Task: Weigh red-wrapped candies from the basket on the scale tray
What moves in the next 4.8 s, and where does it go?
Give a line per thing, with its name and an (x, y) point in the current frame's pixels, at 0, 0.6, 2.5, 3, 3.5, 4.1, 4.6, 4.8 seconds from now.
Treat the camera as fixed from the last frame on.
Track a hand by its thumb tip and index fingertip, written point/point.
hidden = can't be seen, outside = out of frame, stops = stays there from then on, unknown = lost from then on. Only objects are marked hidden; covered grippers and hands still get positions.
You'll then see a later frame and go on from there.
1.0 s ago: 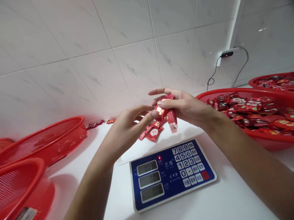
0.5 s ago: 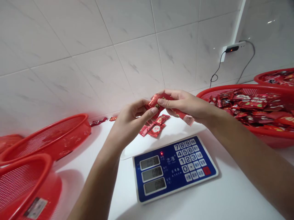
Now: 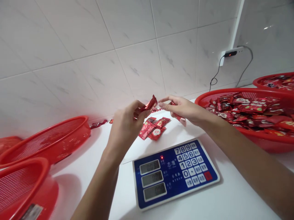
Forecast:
small red and gold candy: (151, 103) (154, 128) stops
long red candy packet: (178, 116) (168, 108) (151, 102) (171, 125) stops
dark maroon candy packet: hidden hidden hidden hidden (239, 93) (156, 96) (166, 90) (177, 83)
red candy with round white label: hidden hidden hidden hidden hidden (156, 115) (160, 107) (168, 99)
left hand: (150, 111)/(150, 112) (152, 113)/(152, 114) (147, 108)/(145, 113) (148, 115)/(145, 117) (149, 129)/(149, 126) (153, 112)/(148, 119) (152, 109)/(150, 113) (143, 110)/(141, 115)
right hand: (155, 105)/(155, 106) (164, 101)/(159, 94) (199, 97)/(195, 93) (228, 124)/(218, 114) (242, 99)/(235, 97) (149, 113)/(149, 110) (157, 102)/(158, 102) (165, 96)/(170, 95)

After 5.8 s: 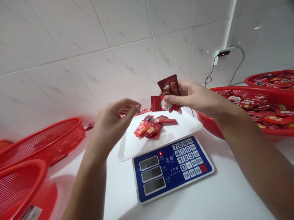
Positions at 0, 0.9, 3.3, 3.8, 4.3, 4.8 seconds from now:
dark maroon candy packet: (169, 86) (175, 86) (169, 96) (176, 90) (162, 109) (165, 103)
red candy with round white label: (163, 103) (169, 102) (166, 110) (171, 104) (161, 123) (151, 128)
right hand: (160, 99)/(163, 99) (168, 97)/(170, 96) (168, 107)/(168, 105) (172, 103)/(172, 100) (161, 123)/(163, 115) (161, 109)/(165, 111)

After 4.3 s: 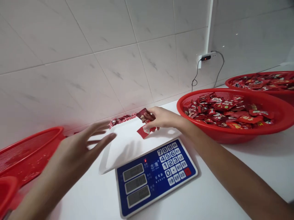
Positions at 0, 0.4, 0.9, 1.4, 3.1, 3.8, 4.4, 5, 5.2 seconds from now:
dark maroon candy packet: (145, 116) (148, 109) (139, 115) (134, 117) (143, 130) stops
red candy with round white label: (145, 130) (136, 135) (130, 139) stops
red and white 520 candy: hidden hidden hidden hidden hidden (193, 98) (147, 133) (128, 120) (132, 120)
dark red candy with white rectangular label: hidden hidden hidden hidden hidden (181, 84) (131, 101) (138, 109) (139, 109)
orange candy with gold lettering: hidden hidden hidden hidden hidden (179, 78) (130, 91) (133, 100) (134, 100)
wide red candy packet with gold print: hidden hidden hidden hidden hidden hidden (144, 118) (153, 121) (153, 121)
left hand: (123, 131)/(116, 122) (138, 133)/(131, 141) (128, 116)/(129, 115) (132, 119)/(129, 120) (127, 123)/(126, 131) (127, 118)/(127, 122) (148, 123)/(148, 122) (131, 115)/(126, 120) (135, 117)/(130, 120)
right hand: (145, 130)/(146, 122) (145, 115)/(149, 117) (136, 123)/(140, 126) (130, 128)/(133, 129) unknown

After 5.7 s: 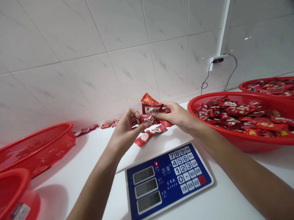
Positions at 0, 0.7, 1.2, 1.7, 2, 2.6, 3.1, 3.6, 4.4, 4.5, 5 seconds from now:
red and white 520 candy: (147, 120) (144, 116) (149, 121) (147, 123) (141, 127) hidden hidden hidden (142, 129) (142, 129) hidden
dark red candy with white rectangular label: (153, 109) (154, 105) (156, 112) (157, 112) (157, 110) (147, 117) (144, 122) (148, 126) (143, 119) (141, 116) (147, 132)
orange candy with gold lettering: (149, 100) (152, 98) (149, 105) (151, 105) (155, 104) (145, 109) (145, 114) (150, 114) (156, 113) stops
wide red candy packet with gold print: (166, 122) (166, 120) (168, 121) (170, 122) (171, 122) (167, 131) (166, 130) (171, 130) (170, 124) (172, 121) (171, 124)
left hand: (154, 123)/(139, 119) (144, 117)/(145, 117) (152, 119)/(147, 131) (150, 122)/(144, 130) (140, 123)/(137, 126) (151, 120)/(148, 118) (147, 122)/(148, 121) (144, 127)/(149, 124) (137, 120)/(139, 118) (134, 118)/(136, 117) (145, 126)/(144, 125)
right hand: (148, 115)/(147, 110) (150, 110)/(150, 110) (148, 116)/(146, 111) (152, 118)/(148, 114) (155, 118)/(152, 114) (146, 126)/(143, 121) (145, 123)/(145, 127) (150, 126)/(151, 132) (153, 115)/(155, 121) (154, 113)/(156, 118) (153, 115)/(158, 121)

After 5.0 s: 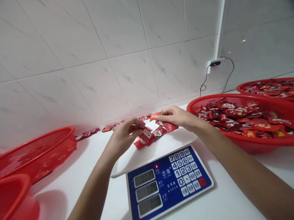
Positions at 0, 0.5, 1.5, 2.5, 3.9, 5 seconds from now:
orange candy with gold lettering: (156, 116) (148, 121) (149, 121) (146, 129) stops
wide red candy packet with gold print: (170, 126) (170, 131) (172, 126) (169, 131) (160, 131) (146, 123)
left hand: (145, 129)/(144, 128) (142, 117)/(146, 122) (144, 119)/(145, 119) (156, 130)/(153, 121) (166, 130)/(164, 131) (139, 121)/(136, 131)
right hand: (153, 118)/(157, 124) (151, 123)/(149, 127) (152, 118)/(155, 123) (147, 123)/(151, 122) (146, 103)/(146, 114) (150, 107)/(154, 126)

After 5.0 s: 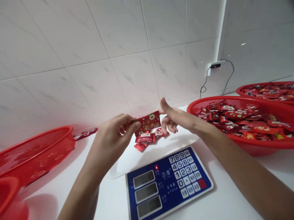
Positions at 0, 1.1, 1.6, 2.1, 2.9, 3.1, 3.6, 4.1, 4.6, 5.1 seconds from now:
wide red candy packet with gold print: (148, 123) (156, 135) (156, 135) (156, 135) hidden hidden hidden hidden hidden hidden
red candy with black and white lettering: hidden hidden hidden hidden (144, 118) (147, 127) (147, 121) (151, 124) (156, 132) (156, 132)
bunch of orange and red candy packets: hidden hidden hidden hidden (174, 130) (179, 129) (180, 126) (176, 132) (181, 124) (180, 125)
left hand: (140, 121)/(137, 130) (142, 125)/(140, 127) (136, 100)/(139, 107) (146, 116)/(145, 120) (149, 117)/(145, 118) (149, 122)/(146, 127) (148, 111)/(147, 119) (151, 122)/(144, 116) (149, 113)/(142, 111) (150, 111)/(142, 111)
right hand: (152, 107)/(155, 126) (192, 103)/(192, 103) unknown

